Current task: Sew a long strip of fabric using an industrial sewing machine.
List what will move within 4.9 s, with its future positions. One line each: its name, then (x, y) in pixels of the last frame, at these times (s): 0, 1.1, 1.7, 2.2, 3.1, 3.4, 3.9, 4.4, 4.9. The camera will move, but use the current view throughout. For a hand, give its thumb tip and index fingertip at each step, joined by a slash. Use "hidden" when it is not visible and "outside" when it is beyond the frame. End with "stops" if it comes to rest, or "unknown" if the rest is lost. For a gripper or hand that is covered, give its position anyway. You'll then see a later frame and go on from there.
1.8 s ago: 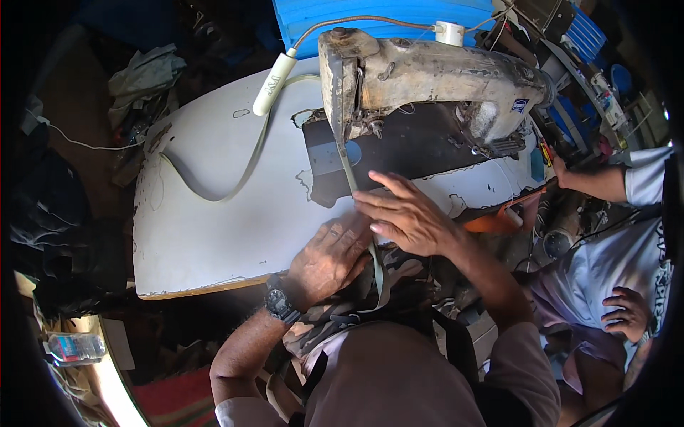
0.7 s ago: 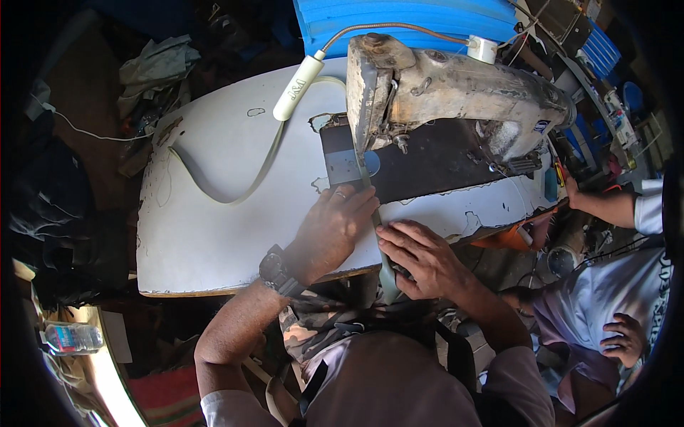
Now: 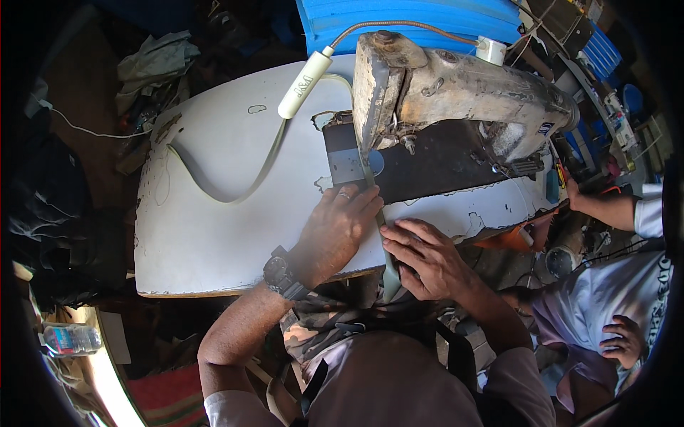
left hand: (360, 222)/(376, 199) (358, 208)/(374, 184) (361, 214)/(373, 188) (359, 206)/(370, 182) (367, 313)/(369, 297) (385, 297)/(370, 278) (389, 286)/(391, 287) (395, 300)/(399, 299) (366, 283)/(391, 277)
right hand: (405, 267)/(388, 242) (405, 249)/(386, 225) (402, 244)/(386, 220) (399, 236)/(382, 211) (399, 225)/(379, 201) (393, 222)/(377, 197) (395, 209)/(376, 185) (419, 284)/(419, 269) (389, 325)/(387, 314)

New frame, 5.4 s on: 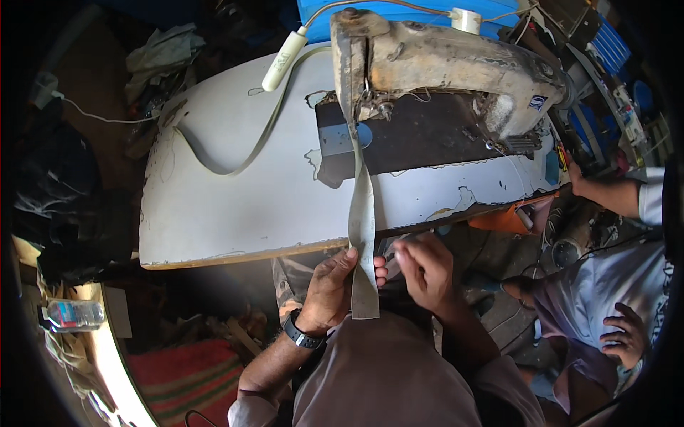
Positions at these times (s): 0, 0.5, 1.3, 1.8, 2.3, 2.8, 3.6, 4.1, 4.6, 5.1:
left hand: (347, 249)/(371, 252) (347, 254)/(367, 256) (346, 253)/(364, 259) (352, 254)/(370, 263) (352, 254)/(370, 259) (354, 257)/(369, 261) (363, 260)/(380, 262) (364, 259)/(385, 269) (365, 266)/(364, 257) (366, 266)/(359, 260)
right hand: (397, 255)/(398, 242) (371, 258)/(363, 235) (374, 247)/(361, 242) (372, 257)/(363, 247) (372, 256)/(361, 247) (360, 293)/(363, 265) (378, 290)/(380, 275) (376, 307)/(368, 298) (383, 222)/(367, 207) (371, 177)/(366, 177)

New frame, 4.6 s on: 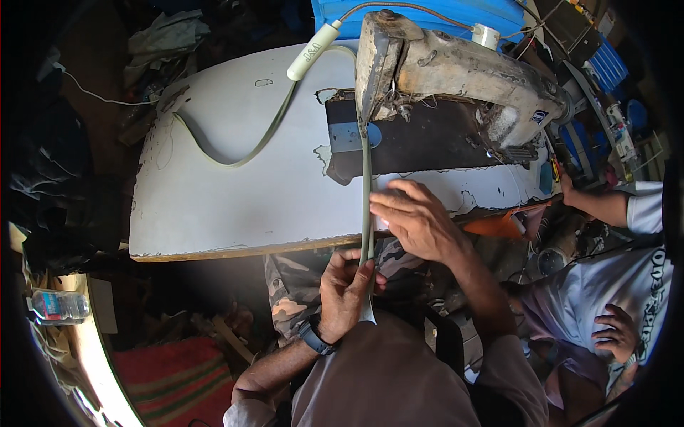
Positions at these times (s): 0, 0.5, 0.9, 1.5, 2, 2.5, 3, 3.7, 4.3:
left hand: (369, 262)/(367, 253) (369, 262)/(362, 256) (366, 264)/(361, 252) (377, 263)/(377, 258) (377, 264)/(377, 259) (362, 261)/(357, 257) (369, 265)/(370, 259) (371, 264)/(373, 257) (340, 186)/(367, 163)
right hand: (387, 220)/(373, 204) (377, 175)/(372, 174) (375, 226)/(377, 222) (384, 153)/(371, 143) (386, 238)/(374, 214) (510, 186)/(524, 178) (371, 236)/(365, 195) (383, 239)/(374, 225) (386, 237)/(377, 225)

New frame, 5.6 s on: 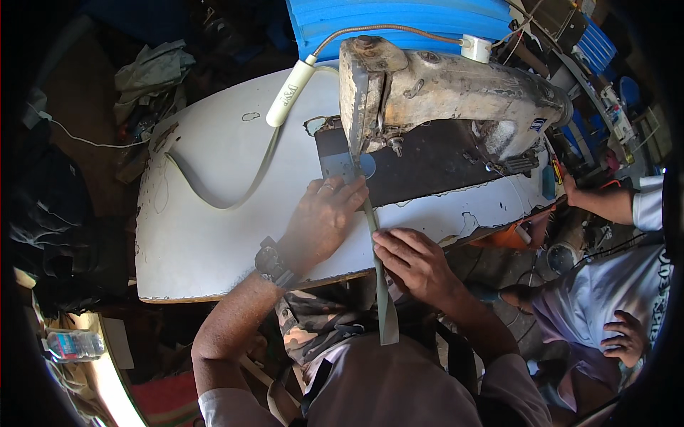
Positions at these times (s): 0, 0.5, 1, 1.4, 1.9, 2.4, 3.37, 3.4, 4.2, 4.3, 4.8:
long grey-green fabric strip: (358, 173) (360, 173) (358, 169) (359, 172) (358, 169) (358, 164) (366, 185) stops
left hand: (345, 212)/(362, 188) (354, 219)/(369, 192) (354, 210)/(367, 187) (354, 216)/(366, 193) (351, 215)/(364, 192) (342, 200)/(358, 176) (335, 259)/(337, 241) (342, 259)/(344, 245) (368, 243)/(369, 242) (370, 244)/(369, 242) (369, 255)/(369, 244)
right hand: (389, 266)/(380, 248) (398, 249)/(389, 232) (397, 248)/(385, 229) (391, 240)/(380, 222) (386, 233)/(376, 216) (382, 217)/(371, 200) (404, 256)/(404, 246) (403, 262)/(403, 254) (383, 258)/(384, 249) (382, 261)/(384, 253) (379, 280)/(382, 269)

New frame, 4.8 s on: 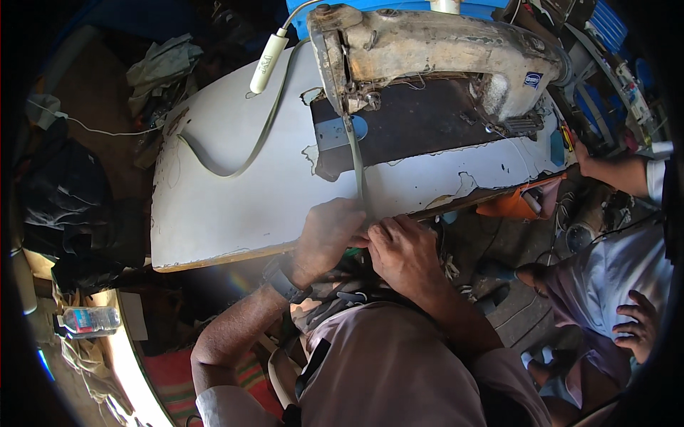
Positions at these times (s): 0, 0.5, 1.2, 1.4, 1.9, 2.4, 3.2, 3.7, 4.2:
long grey-green fabric strip: (355, 149) (353, 144) (351, 141) (353, 139) (355, 145) (352, 145) (353, 138) (351, 138) (351, 133)
left hand: (362, 217)/(365, 208) (363, 220)/(354, 212) (363, 225)/(356, 219) (365, 225)/(362, 220) (368, 223)/(365, 221) (366, 225)/(365, 224) (336, 185)/(359, 162) (340, 183)/(360, 157) (343, 176)/(356, 153)
right hand: (374, 243)/(375, 231) (384, 173)/(377, 166) (373, 190)/(362, 186) (372, 148)/(359, 144) (378, 153)/(354, 142) (378, 223)/(365, 202) (378, 234)/(371, 223) (379, 234)/(372, 219) (376, 219)/(370, 206)

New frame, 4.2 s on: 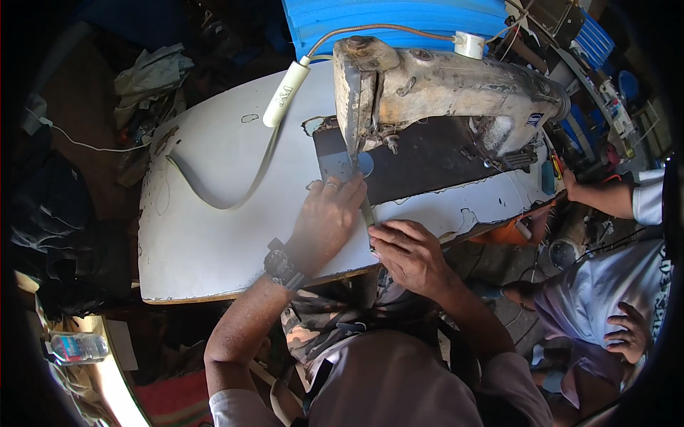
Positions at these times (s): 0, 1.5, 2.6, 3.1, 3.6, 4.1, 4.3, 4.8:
left hand: (346, 209)/(359, 186) (361, 205)/(366, 196) (357, 234)/(365, 219) (358, 244)/(371, 222) (356, 248)/(371, 227) (353, 242)/(366, 217) (353, 234)/(365, 210) (352, 219)/(363, 194)
right hand: (380, 254)/(375, 242) (378, 230)/(373, 219) (384, 239)/(378, 229) (378, 193)/(359, 179) (382, 223)/(369, 206) (381, 216)/(367, 197) (381, 211)/(367, 193) (380, 193)/(368, 180)

